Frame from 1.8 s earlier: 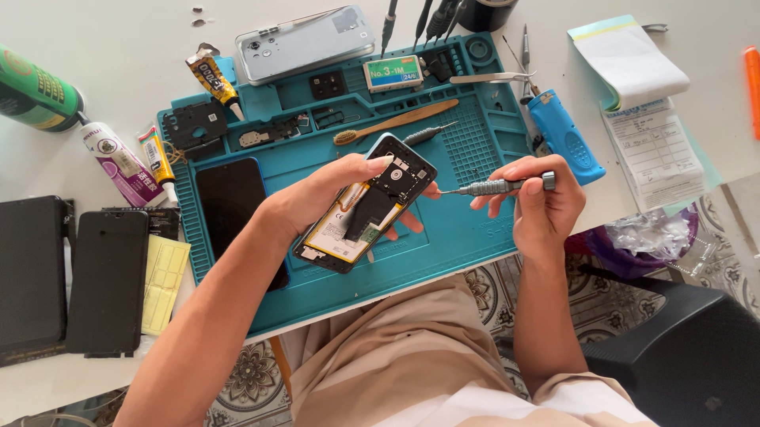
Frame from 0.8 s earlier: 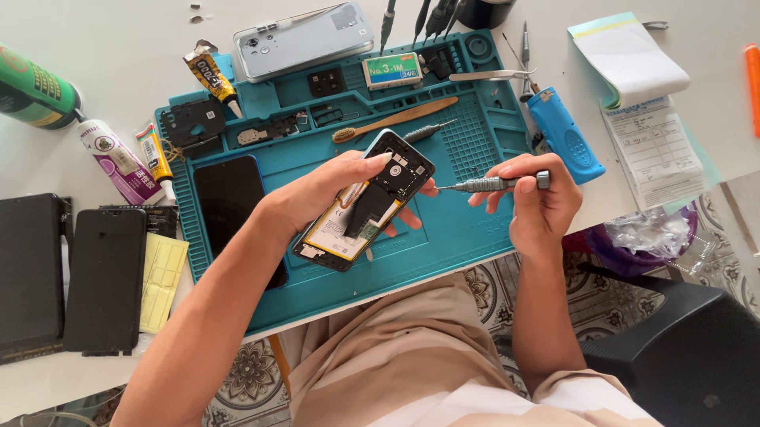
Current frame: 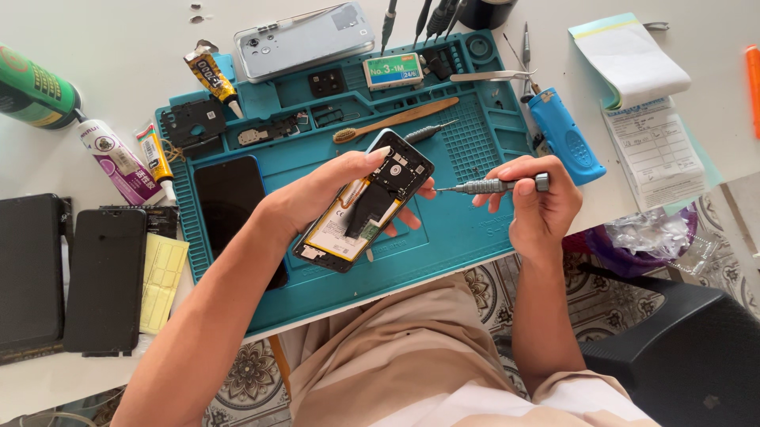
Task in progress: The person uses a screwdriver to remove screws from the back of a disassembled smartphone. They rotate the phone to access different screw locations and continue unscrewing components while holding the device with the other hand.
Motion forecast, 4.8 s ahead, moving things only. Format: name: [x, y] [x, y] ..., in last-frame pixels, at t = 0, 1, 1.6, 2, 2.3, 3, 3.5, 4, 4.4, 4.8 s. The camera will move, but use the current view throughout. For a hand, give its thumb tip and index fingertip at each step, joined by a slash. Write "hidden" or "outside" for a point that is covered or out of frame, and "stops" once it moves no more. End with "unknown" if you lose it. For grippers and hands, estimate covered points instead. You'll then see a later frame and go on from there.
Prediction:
gray precision screwdriver: [492, 186] [492, 185] [491, 185] [490, 185] [494, 184] [479, 196] [441, 196] [462, 188] [440, 198] [437, 194]
left hand: [379, 154]/[422, 182] [382, 157]/[424, 183] [381, 155]/[424, 183] [379, 154]/[425, 180] [376, 144]/[421, 179] [375, 133]/[432, 151] [372, 131]/[428, 151] [356, 122]/[431, 149] stops
right hand: [524, 181]/[510, 174] [522, 180]/[510, 173] [525, 181]/[509, 173] [521, 181]/[508, 173] [527, 182]/[514, 172] [495, 219]/[505, 194] [458, 217]/[466, 194] [478, 210]/[487, 190] [450, 214]/[457, 199] [449, 209]/[456, 194]

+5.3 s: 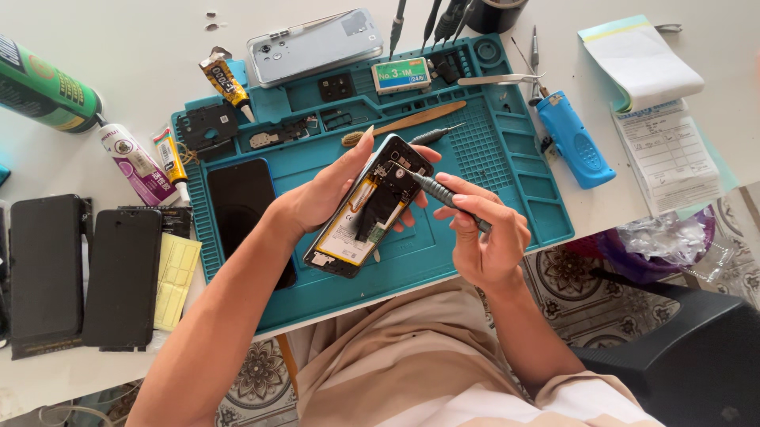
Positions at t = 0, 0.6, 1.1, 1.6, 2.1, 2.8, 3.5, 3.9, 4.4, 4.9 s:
gray precision screwdriver: [444, 196] [447, 197] [447, 198] [448, 198] [448, 198] [459, 198] [462, 192] stops
left hand: [364, 130]/[434, 157] [367, 130]/[435, 159] [367, 131]/[435, 158] [366, 131]/[435, 161] [367, 131]/[434, 160] [369, 138]/[434, 161] [372, 147]/[437, 168] stops
right hand: [456, 211]/[462, 197] [460, 211]/[466, 197] [459, 211]/[465, 197] [461, 212]/[466, 197] [462, 211]/[465, 198] [475, 211]/[485, 197] [483, 203]/[487, 191] unknown

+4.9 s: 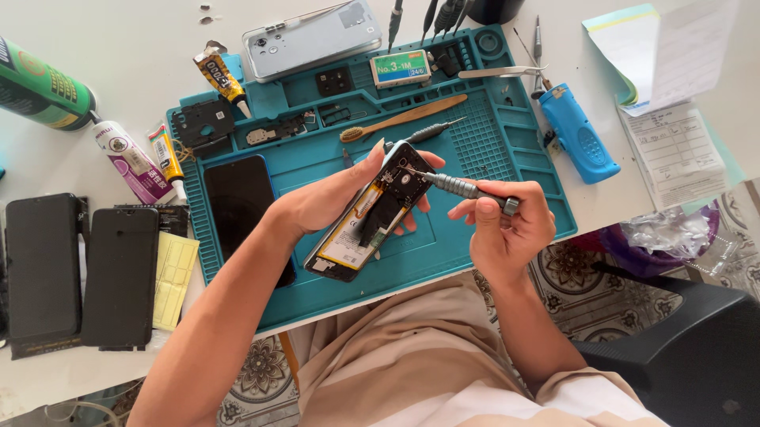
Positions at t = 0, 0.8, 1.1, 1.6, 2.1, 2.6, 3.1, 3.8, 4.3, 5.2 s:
gray precision screwdriver: [462, 189] [461, 191] [461, 192] [461, 192] [458, 195] [458, 211] [455, 199] stops
left hand: [373, 145]/[437, 164] [376, 146]/[437, 165] [376, 146]/[437, 165] [375, 144]/[436, 164] [369, 144]/[434, 165] [360, 129]/[439, 171] [363, 136]/[437, 169] [363, 139]/[436, 169] [363, 142]/[434, 169] [384, 166]/[434, 155]

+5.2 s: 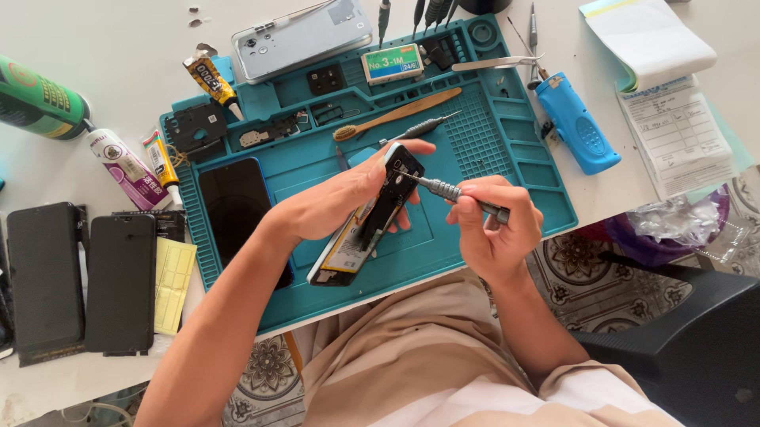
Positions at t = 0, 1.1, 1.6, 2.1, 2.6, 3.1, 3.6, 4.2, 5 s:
opened smartphone with exposed battery: [367, 215] [366, 216] [364, 222] [362, 221] [373, 214] [381, 217] [384, 214] [371, 222] [366, 218]
gray precision screwdriver: [455, 195] [447, 197] [449, 199] [443, 204] [460, 195] [477, 187] [473, 190] [461, 200] [458, 191]
left hand: [376, 165]/[429, 151] [397, 172]/[421, 160] [393, 188]/[423, 171] [387, 188]/[424, 171] [415, 178]/[432, 169] [431, 193]/[435, 171] [433, 199]/[438, 164] [413, 184]/[436, 152] [398, 171]/[432, 152]
right hand: [455, 197]/[474, 187] [435, 195]/[452, 188] [435, 200]/[452, 188] [427, 201]/[438, 190] [440, 190]/[452, 175] [473, 169]/[467, 181] [453, 181]/[460, 173] [444, 194]/[454, 179] [450, 188]/[462, 183]

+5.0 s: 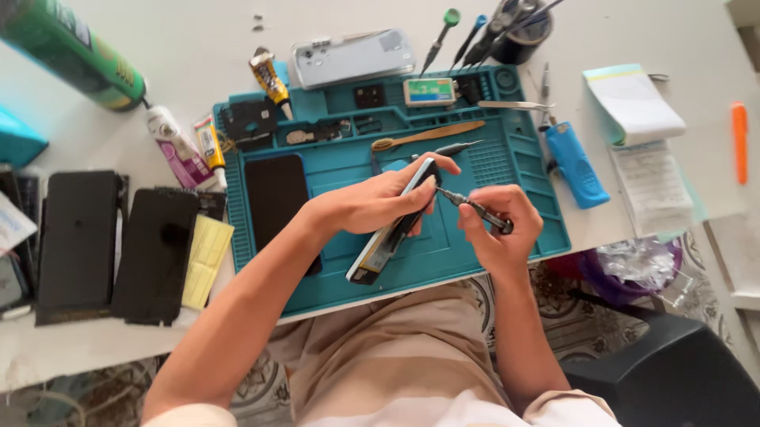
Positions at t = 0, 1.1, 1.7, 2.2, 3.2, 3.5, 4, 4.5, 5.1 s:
opened smartphone with exposed battery: [393, 222] [398, 185] [394, 182] [391, 185] [394, 186] [405, 184] [407, 192] [405, 193] [397, 195]
gray precision screwdriver: [473, 209] [525, 148] [518, 153] [493, 160] [502, 156] [520, 154] [517, 163] [493, 175] [484, 183]
left hand: [433, 183]/[455, 172] [415, 113]/[445, 127] [412, 118]/[441, 127] [411, 122]/[435, 132] [420, 129]/[439, 142] [423, 123]/[426, 126] [445, 186]/[452, 172] [440, 190]/[440, 179] [433, 198]/[428, 191]
right hand: [466, 205]/[477, 203] [498, 157]/[545, 110] [492, 159]/[546, 130] [475, 167]/[521, 123] [480, 163]/[526, 122] [502, 162]/[556, 131] [497, 169]/[554, 143] [473, 174]/[522, 147] [465, 185]/[513, 149]

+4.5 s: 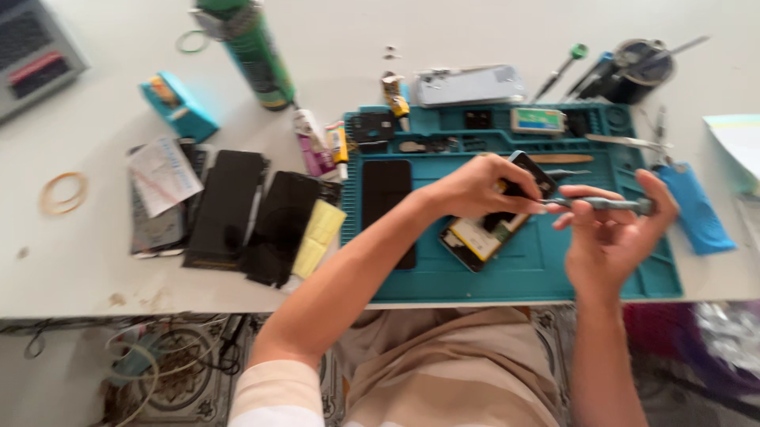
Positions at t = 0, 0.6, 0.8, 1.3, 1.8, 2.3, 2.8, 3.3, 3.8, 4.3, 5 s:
opened smartphone with exposed battery: [498, 212] [491, 212] [490, 213] [490, 213] [492, 216] [502, 213] [481, 173] [480, 173] [474, 168] stops
gray precision screwdriver: [598, 204] [588, 209] [586, 210] [586, 209] [597, 207] [648, 214] [620, 205] [596, 208] [577, 212] [538, 227] [508, 235]
left hand: [536, 213]/[535, 204] [528, 219]/[523, 213] [526, 220]/[521, 212] [525, 220]/[520, 213] [536, 214]/[545, 167] [506, 148]/[551, 172] [444, 100]/[529, 108] [443, 97]/[528, 109] [438, 93]/[518, 100] [441, 88]/[510, 97] [446, 91]/[511, 97]
right hand: [577, 200]/[634, 181] [567, 209]/[626, 179] [562, 209]/[619, 178] [563, 208]/[618, 179] [580, 205]/[647, 186] [639, 206]/[711, 215] [617, 200]/[675, 195] [584, 201]/[606, 201] [567, 208]/[583, 206] [538, 221]/[539, 222] [515, 239]/[512, 230]

